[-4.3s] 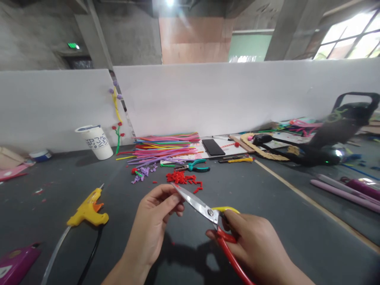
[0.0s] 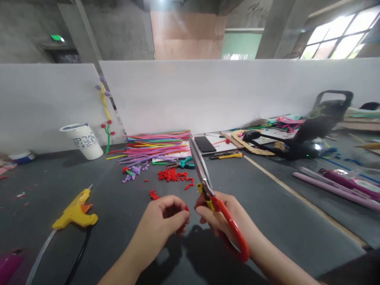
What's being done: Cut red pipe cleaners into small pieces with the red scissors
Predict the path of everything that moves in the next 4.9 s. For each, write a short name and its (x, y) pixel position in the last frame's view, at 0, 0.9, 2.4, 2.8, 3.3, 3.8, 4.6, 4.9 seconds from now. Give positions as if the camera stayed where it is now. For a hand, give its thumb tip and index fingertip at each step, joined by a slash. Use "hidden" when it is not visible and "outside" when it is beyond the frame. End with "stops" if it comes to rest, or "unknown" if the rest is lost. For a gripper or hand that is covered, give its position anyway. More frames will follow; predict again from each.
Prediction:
scissors with red and yellow handles: (209, 193) (211, 182) (208, 182) (201, 191) (204, 187) (200, 192) (199, 195) (202, 200)
short red pipe cleaner piece: (187, 210) (197, 206) (188, 206) (190, 208) (192, 213) (190, 208) (191, 212) (173, 192)
left hand: (190, 214)/(188, 218) (190, 208)/(191, 227) (190, 207)/(188, 212) (189, 211)/(189, 219) (192, 213)/(193, 219) (190, 211)/(188, 216) (193, 217)/(192, 217) (175, 196)/(174, 197)
right hand: (198, 210)/(199, 214) (197, 196)/(199, 203) (196, 195)/(195, 197) (191, 204)/(193, 207) (194, 204)/(194, 207) (192, 207)/(193, 208) (194, 210)/(195, 211) (196, 214)/(203, 211)

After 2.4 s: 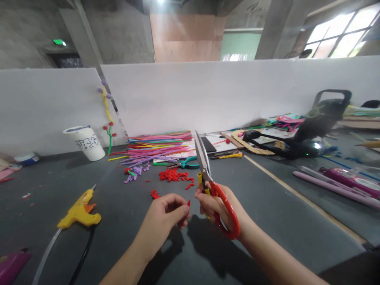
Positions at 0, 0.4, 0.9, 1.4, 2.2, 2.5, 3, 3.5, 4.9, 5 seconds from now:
scissors with red and yellow handles: (208, 181) (202, 190) (204, 186) (200, 191) (199, 194) (202, 199) (205, 212) (211, 206) (202, 213) (202, 213)
short red pipe cleaner piece: (188, 204) (190, 206) (193, 211) (191, 207) (192, 211) (174, 191) (170, 191) stops
left hand: (191, 205)/(189, 210) (189, 210)/(190, 217) (192, 211)/(194, 217) (191, 210)/(189, 214) (194, 215)/(193, 215) (176, 195)/(175, 196) (172, 196)/(174, 193) (172, 194)/(172, 194) (170, 193)/(171, 195) (169, 195)/(171, 196)
right hand: (197, 194)/(195, 196) (191, 203)/(193, 206) (194, 202)/(194, 205) (193, 205)/(194, 206) (194, 208)/(195, 209) (197, 212)/(203, 210) (202, 223)/(210, 219) (203, 216)/(215, 216) (197, 224)/(209, 220) (197, 225)/(209, 219)

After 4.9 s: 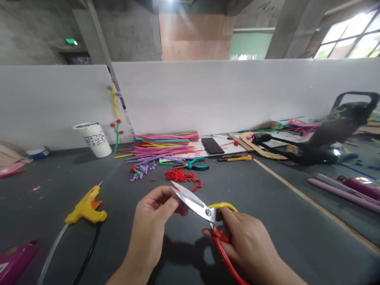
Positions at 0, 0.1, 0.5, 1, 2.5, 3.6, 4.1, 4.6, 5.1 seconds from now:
scissors with red and yellow handles: (211, 218) (211, 218) (212, 217) (211, 217) (217, 191) (216, 191) (215, 187) (204, 202) (209, 209)
short red pipe cleaner piece: (178, 192) (178, 192) (178, 192) (177, 193) (157, 192) hidden hidden hidden hidden
short red pipe cleaner piece: hidden hidden hidden hidden hidden (201, 207) (202, 209) (200, 215) (178, 196)
left hand: (179, 196)/(181, 198) (178, 198)/(181, 198) (178, 196)/(181, 198) (178, 197)/(181, 198) (153, 191)/(157, 195) (198, 208)/(196, 206) (202, 235)/(201, 215) (200, 221)/(202, 221) (183, 201)/(180, 199)
right hand: (206, 229)/(219, 226) (206, 230)/(218, 225) (206, 232)/(220, 228) (205, 229)/(218, 226) (212, 197)/(223, 201) (206, 199)/(204, 203) (205, 202)/(205, 205) (204, 218)/(206, 218) (204, 221)/(214, 219)

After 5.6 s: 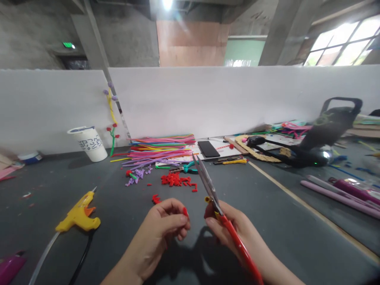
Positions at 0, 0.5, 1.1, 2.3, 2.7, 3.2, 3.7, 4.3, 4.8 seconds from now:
scissors with red and yellow handles: (219, 211) (208, 210) (205, 213) (206, 223) (205, 224) (205, 223) (205, 223) (207, 218) (207, 198)
short red pipe cleaner piece: (185, 212) (198, 227) (199, 229) (170, 197) (169, 196) (169, 195) (169, 195) (171, 198) (196, 228)
left hand: (189, 219)/(186, 217) (197, 226)/(195, 233) (201, 234)/(200, 234) (171, 205)/(172, 204) (173, 202)/(174, 201) (172, 202)/(172, 200) (172, 202)/(171, 199) (173, 201)/(173, 198) (200, 235)/(200, 237)
right hand: (207, 220)/(212, 226) (200, 230)/(200, 230) (203, 228)/(204, 228) (206, 235)/(213, 232) (204, 233)/(213, 233) (205, 231)/(213, 232) (205, 234)/(214, 234) (208, 228)/(220, 233) (197, 218)/(197, 222)

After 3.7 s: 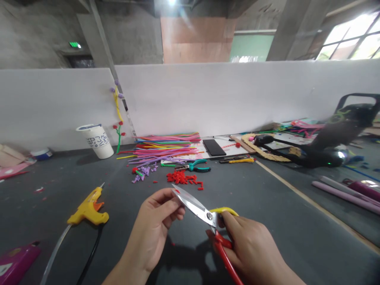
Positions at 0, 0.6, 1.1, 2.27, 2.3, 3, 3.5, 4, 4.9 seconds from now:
scissors with red and yellow handles: (213, 222) (215, 217) (216, 196) (216, 216) (217, 217) (215, 222) (215, 222) (215, 223) (215, 205)
short red pipe cleaner piece: (178, 192) (179, 196) (205, 226) (183, 198) (183, 197) (180, 194) (180, 193) (180, 193) (208, 232)
left hand: (181, 200)/(180, 197) (181, 199)/(181, 196) (210, 233)/(210, 235) (186, 203)/(185, 203) (185, 203)/(185, 202) (183, 202)/(185, 201) (183, 201)/(186, 202) (183, 202)/(185, 201) (210, 230)/(212, 235)
right hand: (213, 232)/(222, 233) (216, 226)/(229, 232) (206, 216)/(206, 221) (213, 229)/(222, 227) (213, 230)/(223, 228) (215, 234)/(224, 235) (215, 233)/(224, 235) (214, 234)/(227, 239) (208, 223)/(210, 227)

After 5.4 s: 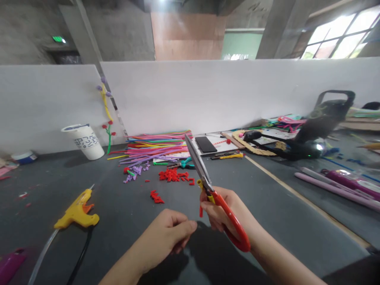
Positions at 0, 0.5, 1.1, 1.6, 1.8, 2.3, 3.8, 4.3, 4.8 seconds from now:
scissors with red and yellow handles: (210, 192) (197, 201) (206, 209) (205, 216) (206, 216) (205, 218) (204, 202) (204, 199) (208, 201)
short red pipe cleaner piece: (201, 211) (193, 216) (173, 196) (170, 194) (169, 194) (169, 195) (195, 227) (196, 218) (181, 201)
left hand: (197, 223)/(186, 246) (196, 222)/(194, 220) (177, 201)/(173, 199) (173, 199)/(173, 195) (172, 201)/(172, 194) (172, 204)/(173, 197) (198, 230)/(198, 229) (197, 220)/(196, 222) (186, 205)/(185, 206)
right hand: (201, 207)/(203, 208) (197, 216)/(200, 217) (198, 224)/(210, 219) (200, 230)/(213, 223) (201, 231)/(214, 224) (199, 232)/(214, 230) (195, 220)/(196, 222) (196, 216)/(199, 216) (198, 216)/(202, 213)

